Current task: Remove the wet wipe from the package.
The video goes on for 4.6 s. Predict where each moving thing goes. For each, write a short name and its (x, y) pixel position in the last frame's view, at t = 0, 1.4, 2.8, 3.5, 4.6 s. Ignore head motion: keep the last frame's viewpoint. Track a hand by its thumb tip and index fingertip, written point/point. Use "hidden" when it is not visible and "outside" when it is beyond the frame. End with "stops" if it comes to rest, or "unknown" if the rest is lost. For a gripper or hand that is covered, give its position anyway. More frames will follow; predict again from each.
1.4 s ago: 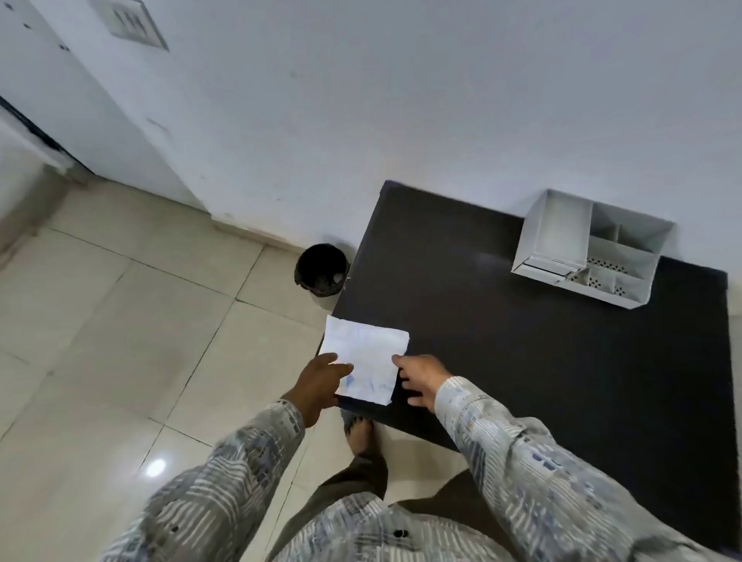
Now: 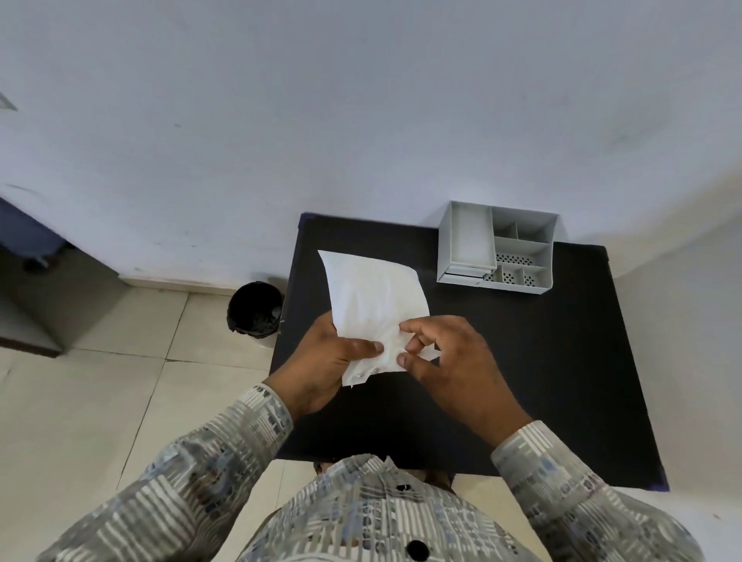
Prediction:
white wipe package with blue print: (373, 315) (661, 350) (534, 355) (512, 376) (402, 376)
left hand: (380, 349)/(380, 313) (591, 353)/(582, 341) (515, 354)/(518, 349) (466, 352)/(457, 352) (411, 420)/(410, 357)
right hand: (403, 351)/(403, 323) (634, 391)/(628, 370) (505, 396)/(518, 363) (515, 411)/(505, 402) (463, 391)/(463, 397)

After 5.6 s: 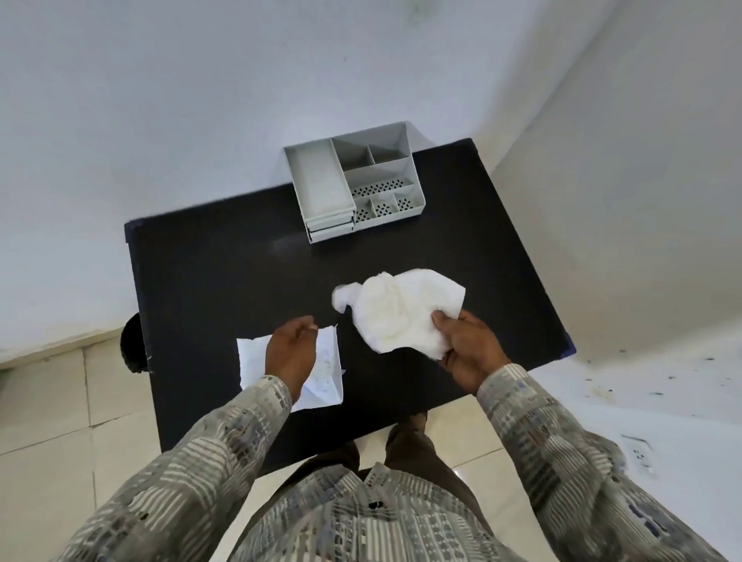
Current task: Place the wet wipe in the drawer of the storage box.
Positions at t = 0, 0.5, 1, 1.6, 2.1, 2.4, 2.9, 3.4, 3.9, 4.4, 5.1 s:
white wet wipe: (401, 311) (407, 299) (418, 290) (407, 279) (419, 318) (421, 302) (381, 283) (393, 247) (391, 249) (383, 242) (348, 246)
small grey plastic drawer: (332, 224) (332, 224) (332, 224) (332, 224) (332, 224) (332, 224) (332, 224) (333, 214) (335, 222) (326, 218) (310, 181)
left hand: (311, 328)/(315, 321) (372, 270)/(377, 274) (402, 284)/(411, 269) (402, 308)/(399, 290) (380, 283)/(384, 272) (347, 270)/(353, 277) (394, 292)/(380, 289) (324, 231)/(323, 216) (338, 251)/(342, 253) (328, 255)/(326, 256) (321, 259)/(321, 261)
right hand: (433, 314)/(430, 307) (436, 301)/(425, 293) (413, 290)/(406, 281) (412, 301)/(395, 297) (439, 325)/(417, 306) (440, 316)/(420, 287) (386, 299)/(381, 261) (398, 260)/(404, 228) (396, 259)/(400, 230) (390, 254)/(394, 225) (357, 246)/(362, 226)

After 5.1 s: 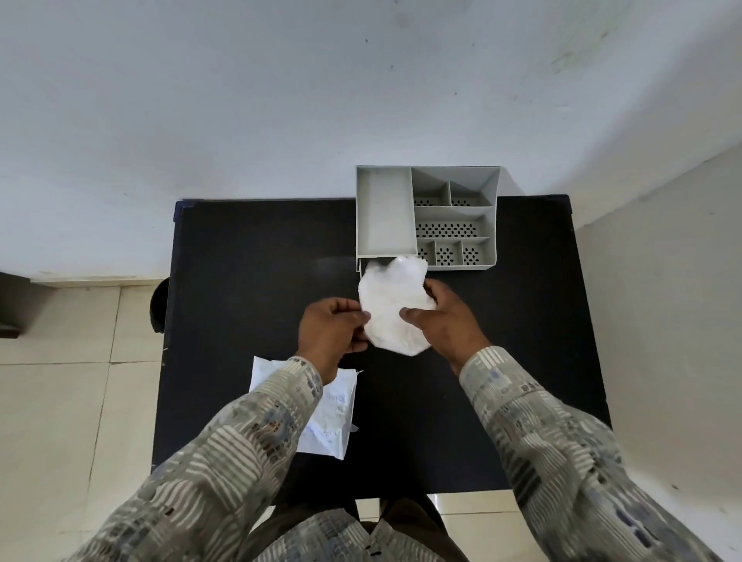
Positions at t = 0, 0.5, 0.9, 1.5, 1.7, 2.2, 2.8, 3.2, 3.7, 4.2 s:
white wet wipe: (395, 306) (398, 312) (389, 301) (387, 291) (387, 290) (384, 291) (385, 290) (384, 288) (380, 277) (388, 272)
small grey plastic drawer: (380, 278) (380, 278) (380, 278) (380, 278) (380, 278) (380, 278) (380, 278) (374, 293) (378, 282) (383, 279)
left hand: (362, 312)/(361, 313) (379, 327)/(366, 327) (374, 320)/(368, 301) (367, 306)/(374, 298) (371, 309)/(374, 302) (357, 315)/(363, 286) (350, 326)/(365, 292) (359, 333)/(374, 295) (364, 316)/(368, 278) (363, 297)/(366, 282)
right hand: (405, 313)/(417, 287) (429, 333)/(430, 299) (419, 311)/(407, 284) (403, 311)/(405, 283) (404, 325)/(406, 275) (403, 312)/(401, 267) (398, 340)/(386, 297) (404, 332)/(396, 293) (392, 304)/(390, 256) (411, 304)/(408, 282)

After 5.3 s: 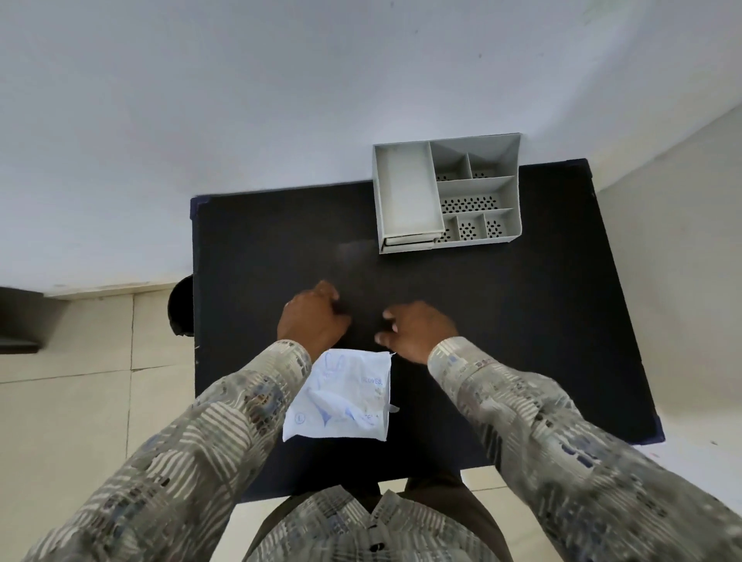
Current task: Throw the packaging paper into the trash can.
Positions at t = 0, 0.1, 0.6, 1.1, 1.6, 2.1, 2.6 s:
white wipe package with blue print: (341, 395) (341, 395) (333, 430) (375, 474) outside outside outside
left hand: (346, 319)/(336, 301) (338, 359)/(320, 339) (367, 423)/(333, 387) (361, 470)/(366, 452) outside/(152, 549) outside outside
right hand: (376, 336)/(384, 320) (373, 373)/(383, 355) (354, 403)/(345, 392) (411, 442)/(403, 431) outside/(140, 555) outside outside

